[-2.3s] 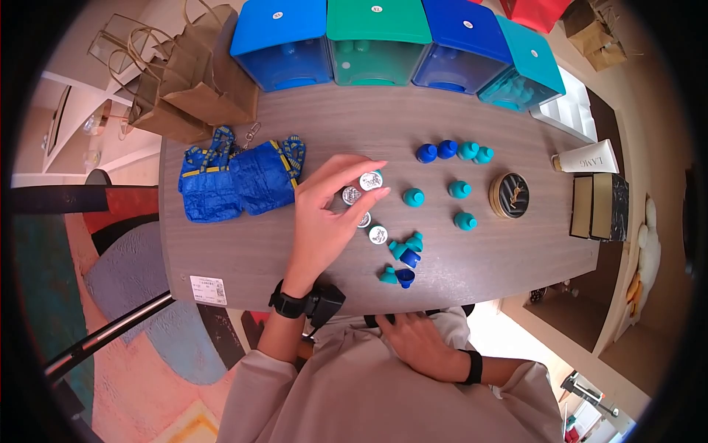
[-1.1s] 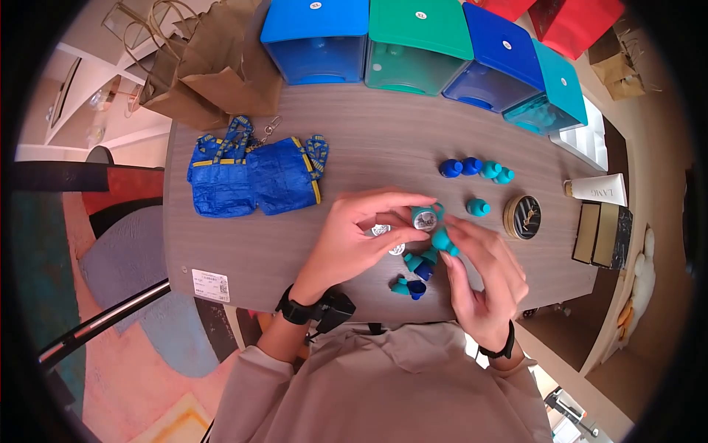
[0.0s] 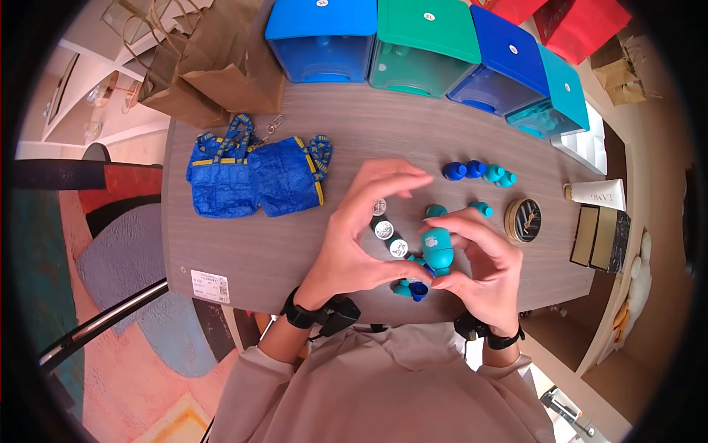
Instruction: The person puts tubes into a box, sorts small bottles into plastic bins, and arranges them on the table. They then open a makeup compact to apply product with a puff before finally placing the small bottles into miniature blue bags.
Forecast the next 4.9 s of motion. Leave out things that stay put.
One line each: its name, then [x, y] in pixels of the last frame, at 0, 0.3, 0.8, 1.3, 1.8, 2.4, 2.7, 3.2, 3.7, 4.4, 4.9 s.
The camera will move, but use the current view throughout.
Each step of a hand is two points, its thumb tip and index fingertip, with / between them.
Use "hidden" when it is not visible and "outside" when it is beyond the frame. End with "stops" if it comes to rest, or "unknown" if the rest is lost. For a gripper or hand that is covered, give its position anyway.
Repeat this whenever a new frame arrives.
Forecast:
small teal bottle: [436, 243] [455, 249] [444, 198] [422, 196] stops
small teal bottle: [378, 207] [378, 207] [378, 207] [378, 207] [384, 206] [422, 212] [437, 233] [432, 234] [439, 252] [474, 262] [459, 266]
teal bottle cap: [439, 261] [458, 268] [453, 203] [440, 197] [429, 193] stops
teal bottle cap: [433, 259] [433, 259] [433, 259] [433, 259] [439, 255] [467, 262] [473, 248] [450, 237] [456, 256] [470, 283] [464, 275]
left hand: [435, 276]/[432, 183] [429, 281]/[418, 173] [387, 213]/[389, 195] [385, 206]/[384, 194] [367, 214]/[396, 190] [418, 214]/[417, 198] [431, 243]/[436, 222] [430, 246]/[438, 217] [436, 260]/[454, 234] [435, 253]/[441, 193] [406, 211]/[417, 195]
right hand: [421, 289]/[428, 223] [433, 290]/[450, 223] [450, 216]/[443, 181] [445, 217]/[434, 191] [455, 283]/[444, 260] [461, 268]/[467, 255] [464, 254]/[471, 236] [446, 250]/[453, 227] [454, 271]/[464, 241] [439, 300]/[470, 238] [453, 287]/[457, 255]

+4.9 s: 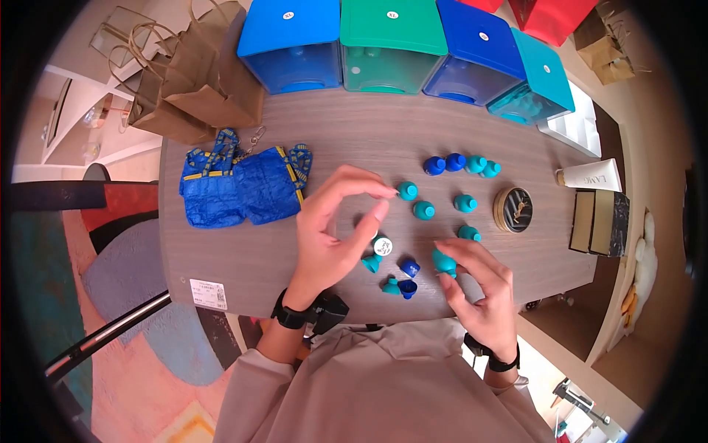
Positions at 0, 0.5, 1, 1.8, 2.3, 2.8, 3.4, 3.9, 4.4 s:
small teal bottle: [444, 260] [441, 239] stops
small teal bottle: [383, 246] [383, 246] [382, 246] [394, 267] [411, 290] [419, 301] [442, 325] [491, 304] [472, 278]
teal bottle cap: [449, 269] [443, 239] stops
teal bottle cap: [391, 286] [391, 286] [415, 288] [459, 291] [434, 285] [436, 302] [457, 332] [499, 316] [477, 282]
left hand: [382, 209]/[388, 192] [359, 260]/[357, 249] [379, 258]/[383, 237] [400, 278]/[395, 261] [419, 304]/[425, 272] [419, 304]/[427, 283] [438, 332]/[453, 316] [396, 301]/[377, 271] [371, 250]/[366, 217]
right hand: [439, 282]/[439, 249] [431, 278]/[433, 258] [397, 303]/[394, 290] [447, 297]/[453, 284] [427, 300]/[432, 270] [428, 313]/[437, 288] [464, 347]/[438, 297] [512, 334]/[480, 281] [473, 291]/[474, 265]

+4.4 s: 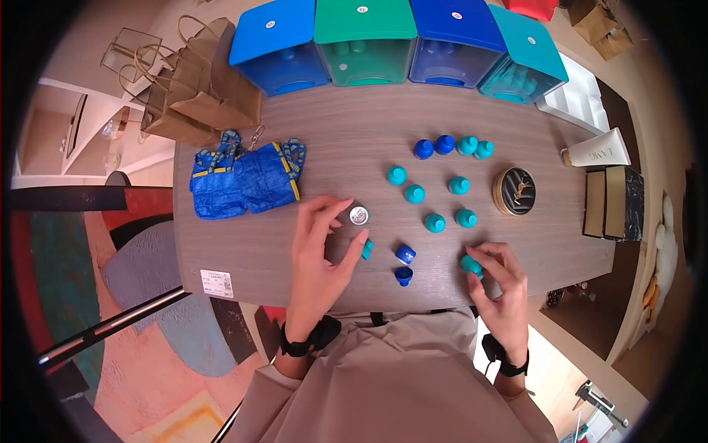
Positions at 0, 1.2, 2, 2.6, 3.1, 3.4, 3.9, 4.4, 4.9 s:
small teal bottle: [470, 264] [459, 246] stops
small teal bottle: [358, 216] [324, 239] [412, 284] [424, 297] [442, 324] [443, 329] [505, 293] [495, 244] [474, 229]
small dark blue bottle: [405, 254] [405, 254] [405, 254] [405, 254] [405, 254] [405, 254] [405, 254] [405, 254] [374, 240]
teal bottle cap: [476, 268] [463, 247] stops
teal bottle cap: [366, 250] [364, 264] [441, 274] [443, 297] [461, 329] [460, 334] [510, 308] [499, 249] [477, 230]
left hand: [361, 234]/[352, 201] [335, 249]/[324, 222] [417, 297]/[419, 266] [426, 305]/[433, 280] [442, 333]/[454, 313] [441, 340]/[452, 318] [420, 320]/[402, 272] [390, 269]/[414, 252] [378, 248]/[376, 234]
right hand: [473, 278]/[472, 250] [370, 280]/[368, 267] [437, 287]/[439, 258] [436, 305]/[446, 284] [462, 358]/[467, 306] [464, 359]/[443, 294] [507, 343]/[494, 273] [493, 255]/[495, 234] [488, 249]/[497, 228]

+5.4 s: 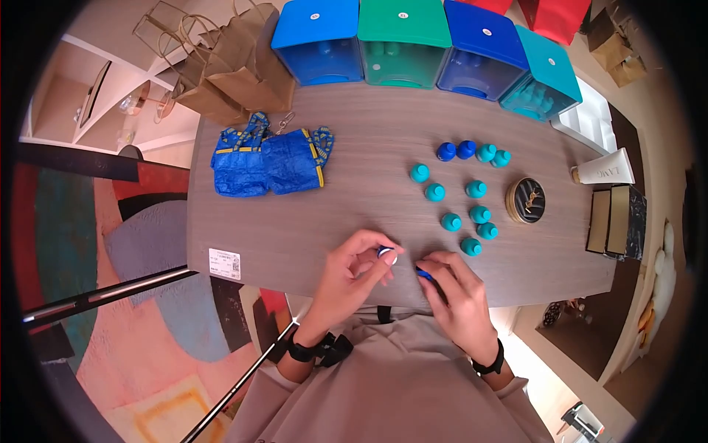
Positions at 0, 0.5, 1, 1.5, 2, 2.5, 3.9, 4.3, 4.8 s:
small teal bottle: [450, 223] [450, 223] [450, 223] [450, 223] [450, 223] [450, 223] [450, 223] [446, 215] [446, 209]
small teal bottle: [471, 247] [471, 247] [471, 247] [471, 247] [471, 247] [471, 247] [471, 247] [458, 229] [461, 215]
small teal bottle: [487, 230] [487, 230] [487, 230] [487, 230] [487, 230] [487, 230] [487, 230] [465, 212] hidden
small dark blue bottle: [386, 255] [427, 263] [432, 279] [439, 307] [447, 340] [445, 338] [419, 195] stops
teal bottle cap: [452, 223] [452, 223] [452, 223] [452, 223] [452, 223] [452, 223] [452, 223] [449, 215] [448, 209]
teal bottle cap: [490, 231] [490, 231] [490, 231] [490, 231] [490, 231] [490, 231] [490, 231] [469, 212] hidden
dark blue bottle cap: [425, 275] [438, 274] [444, 292] [452, 313] [454, 352] [449, 348] [419, 193] stops
small teal bottle: [480, 215] [480, 215] [480, 215] [480, 215] [480, 215] [480, 215] [480, 215] [467, 192] [457, 170]
small teal bottle: [486, 153] [486, 153] [486, 153] [486, 153] [486, 153] [486, 153] [486, 153] [486, 153] [460, 148]
small teal bottle: [501, 158] [501, 158] [501, 158] [501, 158] [501, 158] [501, 158] [501, 158] [501, 158] [473, 158]
small dark blue bottle: [466, 150] [466, 150] [466, 150] [466, 150] [466, 150] [466, 150] [466, 150] [466, 150] [445, 138]
left hand: [390, 254]/[397, 246] [417, 269]/[428, 243] [426, 286]/[424, 267] [443, 327]/[446, 288] [442, 361]/[442, 304] [435, 378]/[447, 286] [441, 268]/[410, 182] [453, 226]/[434, 145] [456, 222]/[450, 131]
right hand: [424, 280]/[426, 265] [434, 283]/[440, 262] [433, 299]/[447, 279] [443, 320]/[459, 312] [444, 373]/[444, 325] [435, 369]/[434, 330] [461, 245]/[505, 200] [442, 219]/[483, 170] [466, 165]/[468, 145]

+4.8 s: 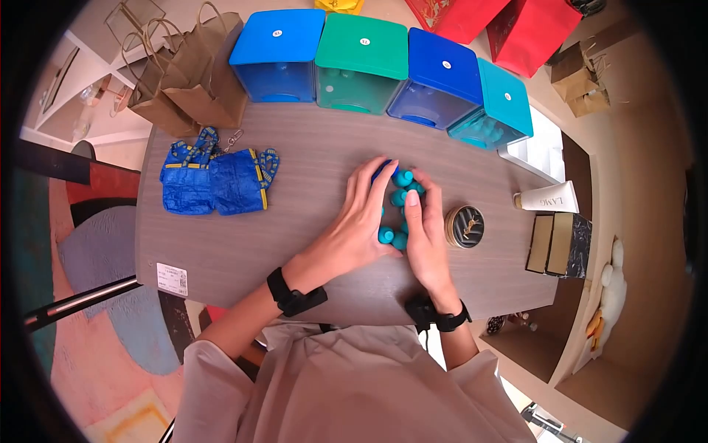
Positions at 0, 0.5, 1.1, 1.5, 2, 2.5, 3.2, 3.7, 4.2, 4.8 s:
small teal bottle: [403, 177] [385, 187] stops
round black and gold makeup compact: [465, 227] [465, 227] [443, 244] [400, 290] [416, 293] [414, 290] [339, 271] [280, 260] [227, 249] [245, 254]
left hand: [394, 246]/[395, 162] [395, 238]/[396, 158] [388, 302]/[389, 259] [405, 315]/[401, 257] [401, 316]/[386, 265] [271, 273]/[276, 255] [191, 283]/[236, 251] [194, 291]/[224, 251] [192, 274]/[211, 251] [226, 256]/[232, 241]
right hand: [407, 196]/[412, 174] [409, 211]/[420, 178] [428, 265]/[457, 226] [406, 312]/[405, 281] [424, 308]/[435, 291] [398, 303]/[413, 274] [414, 290]/[435, 261] [412, 288]/[430, 261] [412, 288]/[427, 263] [411, 289]/[423, 266]

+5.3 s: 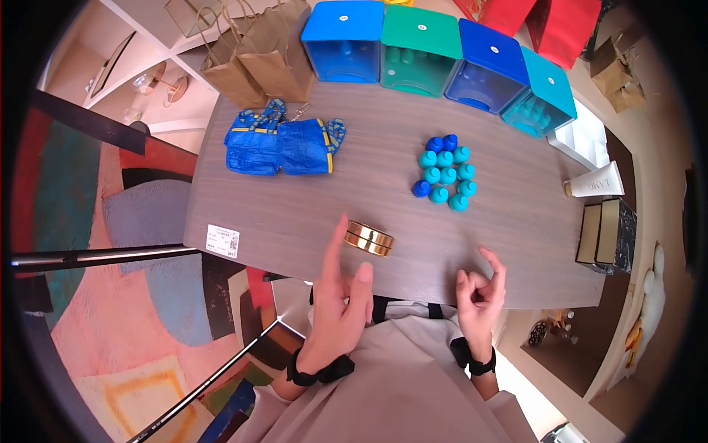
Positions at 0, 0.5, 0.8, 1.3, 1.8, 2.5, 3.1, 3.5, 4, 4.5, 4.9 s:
round black and gold makeup compact: [368, 238] [446, 276] [499, 272] [516, 253] [458, 237] [366, 207] [373, 205] [392, 219] [465, 235] [517, 239] [484, 229]
left hand: [357, 259]/[337, 219] [352, 241]/[345, 211] [358, 223]/[362, 208] [359, 221]/[365, 208] [281, 234]/[290, 174] [291, 203]/[346, 158] [321, 196]/[369, 177] [407, 234]/[400, 200] [459, 249]/[469, 221] [326, 214]/[349, 191] [307, 217]/[326, 180]
right hand: [462, 273]/[482, 248] [438, 294]/[461, 260] [504, 287]/[512, 264] [514, 274]/[527, 239] [528, 272]/[522, 255] [541, 257]/[514, 248] [541, 260]/[512, 250] [541, 260]/[511, 251] [539, 260]/[513, 250] [554, 269]/[548, 235] [513, 313]/[532, 264]

